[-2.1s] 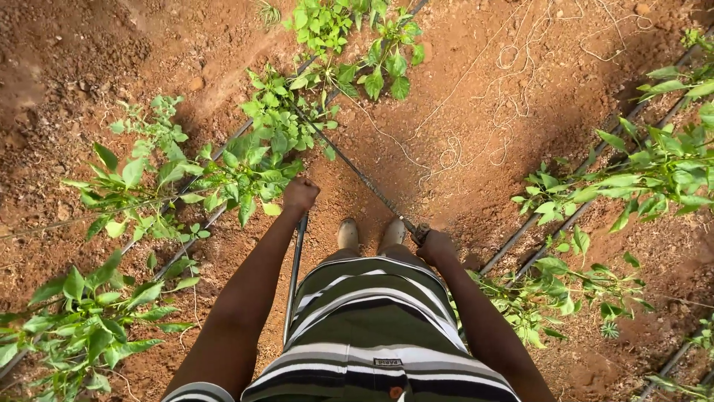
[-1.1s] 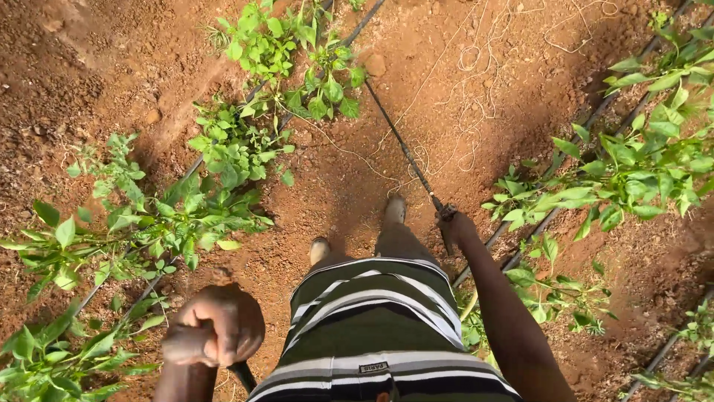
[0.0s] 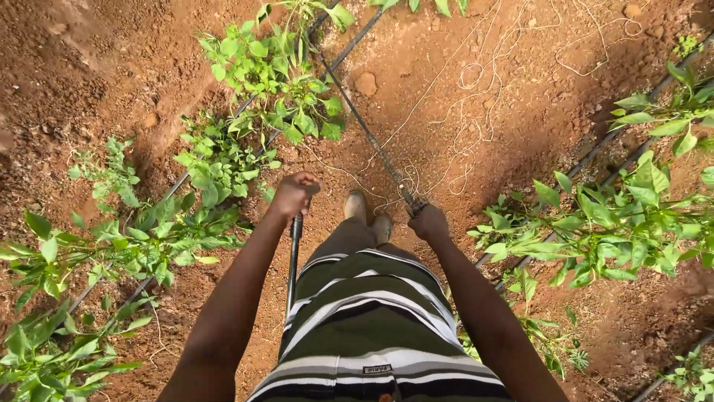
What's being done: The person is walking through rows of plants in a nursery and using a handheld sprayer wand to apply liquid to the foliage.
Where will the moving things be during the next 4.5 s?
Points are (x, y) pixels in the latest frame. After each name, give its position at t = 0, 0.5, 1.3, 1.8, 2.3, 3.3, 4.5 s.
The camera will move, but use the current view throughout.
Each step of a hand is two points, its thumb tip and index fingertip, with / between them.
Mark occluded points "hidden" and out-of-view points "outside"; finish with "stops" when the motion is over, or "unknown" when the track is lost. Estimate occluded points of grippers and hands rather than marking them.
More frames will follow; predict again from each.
thin black sprayer wand: (371, 138) (374, 145) (380, 150) (386, 147) (410, 139) (452, 113) (462, 114)
sprayer pump lever with black grip: (293, 257) (226, 313) (296, 236) (297, 237) (289, 230) hidden (352, 218)
left hand: (318, 187)/(318, 182) (227, 261)/(229, 275) (328, 167)/(329, 165) (323, 166)/(322, 163) (312, 148)/(319, 147) unknown
right hand: (409, 223)/(419, 223) (412, 228)/(425, 228) (419, 238)/(434, 235) (425, 235)/(440, 230) (435, 208)/(448, 214) (476, 192)/(480, 199) (481, 199)/(493, 200)

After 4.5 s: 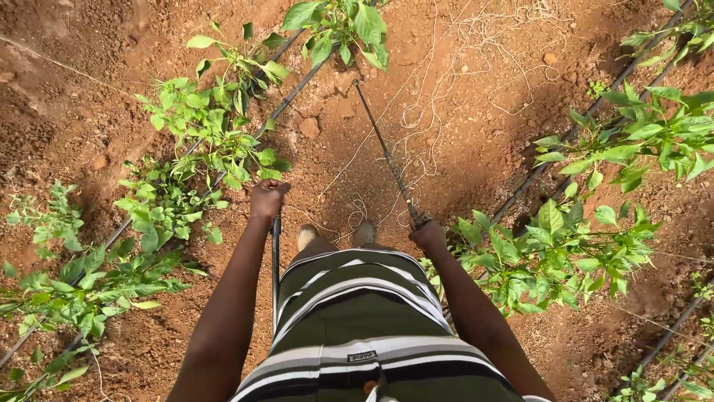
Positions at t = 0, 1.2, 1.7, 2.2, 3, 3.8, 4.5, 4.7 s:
thin black sprayer wand: (388, 157) (393, 153) (386, 156) (341, 165) (371, 155) (412, 61) (436, 33) (441, 31)
sprayer pump lever with black grip: (276, 262) (285, 265) (290, 265) (284, 339) (314, 205) (314, 158) (402, 67) (383, 124)
left hand: (287, 186)/(285, 188) (299, 183)/(295, 183) (307, 176)/(302, 177) (284, 256)/(295, 262) (346, 137)/(343, 141) (341, 76)/(340, 79) outside (389, 40)/(386, 48)
right hand: (409, 237)/(422, 237) (418, 234)/(428, 238) (413, 233)/(427, 236) (386, 223)/(407, 224) (412, 208)/(430, 220) (439, 143)/(452, 140) (480, 101)/(490, 103) (493, 97)/(502, 98)

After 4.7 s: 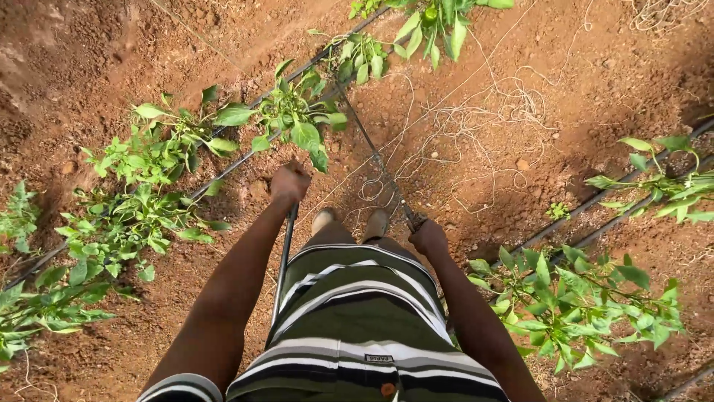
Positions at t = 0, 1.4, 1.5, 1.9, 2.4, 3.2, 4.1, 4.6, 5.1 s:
thin black sprayer wand: (378, 159) (376, 165) (373, 166) (385, 161) (417, 152) (412, 146) (418, 154) (436, 156) (456, 145)
sprayer pump lever with black grip: (284, 254) (281, 241) (274, 241) (251, 237) (208, 278) (174, 303) (192, 266) (284, 209) (360, 187)
left hand: (310, 171)/(310, 175) (315, 165)/(312, 165) (308, 164)/(306, 164) (285, 165)/(288, 164) (235, 212)/(238, 208) (185, 244)/(194, 251) (219, 199)/(220, 208) (320, 145)/(316, 148) (410, 127)/(404, 131)
right hand: (410, 236)/(420, 238) (402, 250)/(415, 253) (397, 249)/(411, 251) (398, 236)/(409, 240) (407, 230)/(421, 233) (397, 219)/(405, 226) (408, 231)/(417, 235) (434, 238)/(442, 244) (466, 228)/(478, 232)

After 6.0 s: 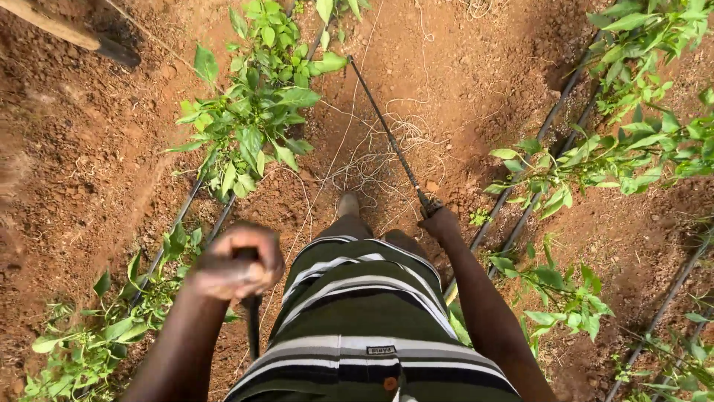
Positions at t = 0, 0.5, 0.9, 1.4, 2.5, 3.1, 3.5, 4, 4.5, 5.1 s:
thin black sprayer wand: (394, 143) (409, 117) (421, 109) (435, 108) (423, 124) (424, 122) (403, 119) (402, 114) (389, 119) (391, 122)
sprayer pump lever with black grip: (253, 320) (303, 225) (359, 229) (369, 230) (314, 321) (324, 248) (317, 201) (322, 211) (326, 221) (342, 230)
left hand: (270, 265)/(270, 266) (315, 138)/(318, 135) (361, 148)/(363, 153) (364, 139)/(369, 136) (293, 254)/(310, 262) (322, 169)/(320, 171) (328, 141)/(325, 143) (316, 146)/(325, 151) (327, 164)/(327, 159) (345, 160)/(340, 153)
right hand: (416, 227)/(431, 226) (445, 201)/(456, 202) (470, 184)/(481, 185) (485, 181)/(494, 180) (465, 203)/(476, 206) (460, 202)/(470, 202) (439, 182)/(446, 186) (438, 181)/(447, 183) (432, 184)/(441, 182) (440, 181)/(450, 185)

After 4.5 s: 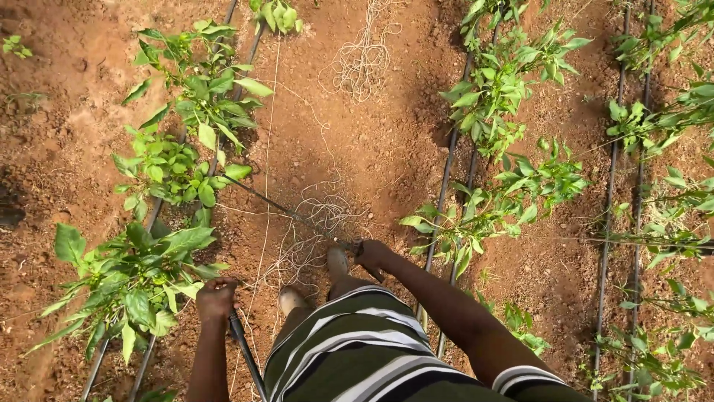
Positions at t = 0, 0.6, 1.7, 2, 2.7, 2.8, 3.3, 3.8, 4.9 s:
thin black sprayer wand: (295, 214) (298, 216) (264, 222) (265, 221) (261, 227) (260, 231) (280, 231) (310, 187) (304, 123)
sprayer pump lever with black grip: (244, 346) (247, 370) (247, 359) (248, 356) (239, 372) (232, 375) (211, 379) hidden (283, 229)
left hand: (234, 284)/(233, 278) (237, 291)/(232, 285) (218, 279)/(215, 278) (217, 274)/(214, 275) (202, 281)/(201, 282) (198, 285)/(197, 286) (193, 289)/(191, 289) (205, 322)/(207, 321) (279, 156)/(276, 155)
right hand: (351, 266)/(361, 259) (358, 261)/(370, 261) (323, 247)/(339, 250) (325, 250)/(343, 253) (324, 257)/(340, 254) (324, 259)/(341, 258) (340, 272)/(355, 270) (358, 234)/(368, 237) (358, 187)/(372, 179)

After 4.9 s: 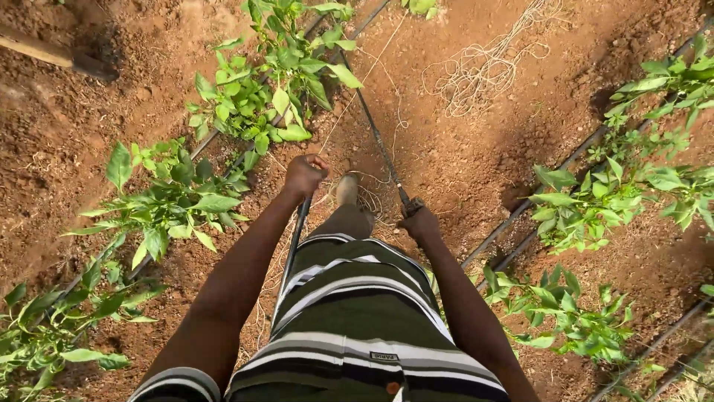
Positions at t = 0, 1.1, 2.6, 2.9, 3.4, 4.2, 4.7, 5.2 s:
thin black sprayer wand: (376, 135) (370, 117) (377, 119) (381, 125) (430, 104) (477, 79) (486, 69) (494, 57)
sprayer pump lever with black grip: (295, 243) (279, 202) (290, 171) (290, 164) (335, 155) (493, 123) (420, 107) (500, 6)
left hand: (328, 171)/(327, 167) (310, 129)/(307, 125) (332, 105)/(331, 100) (336, 99)/(333, 97) (199, 164)/(204, 169) (490, 100)/(493, 107) (457, 51)/(451, 58) outside
right hand: (391, 227)/(410, 224) (390, 199)/(399, 198) (398, 203)/(409, 201) (399, 191)/(404, 198) (426, 187)/(440, 188) (497, 162)/(510, 167) (507, 149)/(515, 152) (519, 139)/(523, 133)

